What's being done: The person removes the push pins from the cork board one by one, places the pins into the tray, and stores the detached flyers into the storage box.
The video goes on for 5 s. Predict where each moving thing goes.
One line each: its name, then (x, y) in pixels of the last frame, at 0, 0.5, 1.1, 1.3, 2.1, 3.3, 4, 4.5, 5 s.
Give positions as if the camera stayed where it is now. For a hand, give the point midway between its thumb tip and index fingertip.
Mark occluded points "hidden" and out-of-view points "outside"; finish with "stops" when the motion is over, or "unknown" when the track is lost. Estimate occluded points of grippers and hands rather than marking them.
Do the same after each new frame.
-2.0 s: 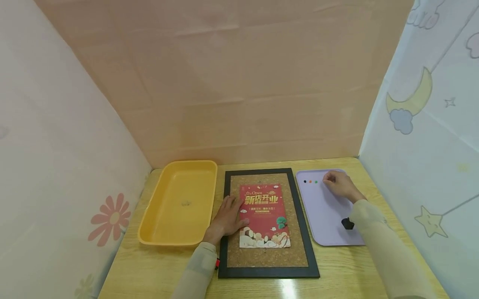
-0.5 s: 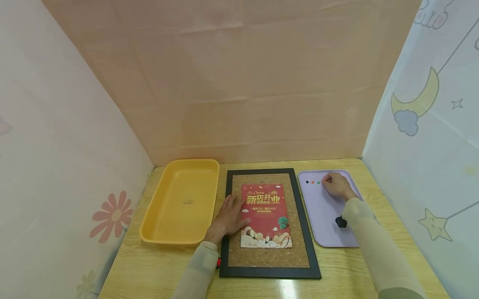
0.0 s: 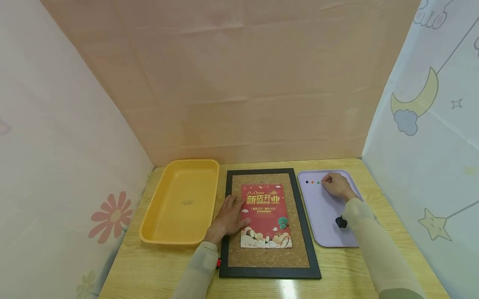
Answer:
right hand: (329, 184) (330, 183) (331, 182) (331, 182) (331, 181) (317, 186) (305, 197) (297, 206) (291, 207)

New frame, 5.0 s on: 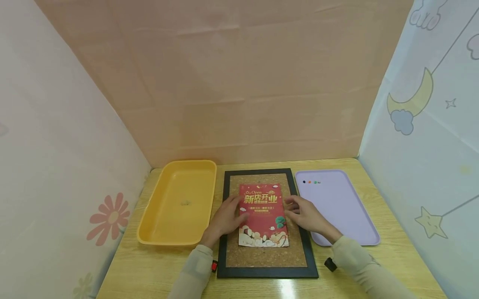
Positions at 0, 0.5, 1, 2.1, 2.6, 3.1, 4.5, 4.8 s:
red flyer: (262, 213) (262, 213) (262, 214) (261, 209) (255, 205) (247, 201) (222, 197) (218, 196)
left hand: (250, 207) (248, 207) (246, 209) (244, 204) (238, 200) (230, 197) (206, 193) (202, 192)
right hand: (289, 207) (287, 208) (286, 209) (284, 201) (278, 196) (271, 193) (244, 186) (239, 186)

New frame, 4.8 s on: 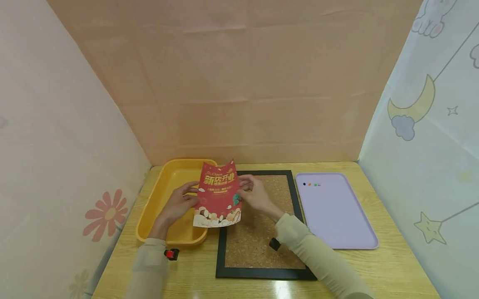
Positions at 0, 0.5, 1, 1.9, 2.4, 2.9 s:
red flyer: (218, 195) (210, 194) (202, 193) (188, 194) (183, 192) hidden
left hand: (202, 191) (195, 191) (187, 189) (173, 190) (168, 190) unknown
right hand: (240, 185) (232, 185) (225, 185) (211, 187) (207, 189) unknown

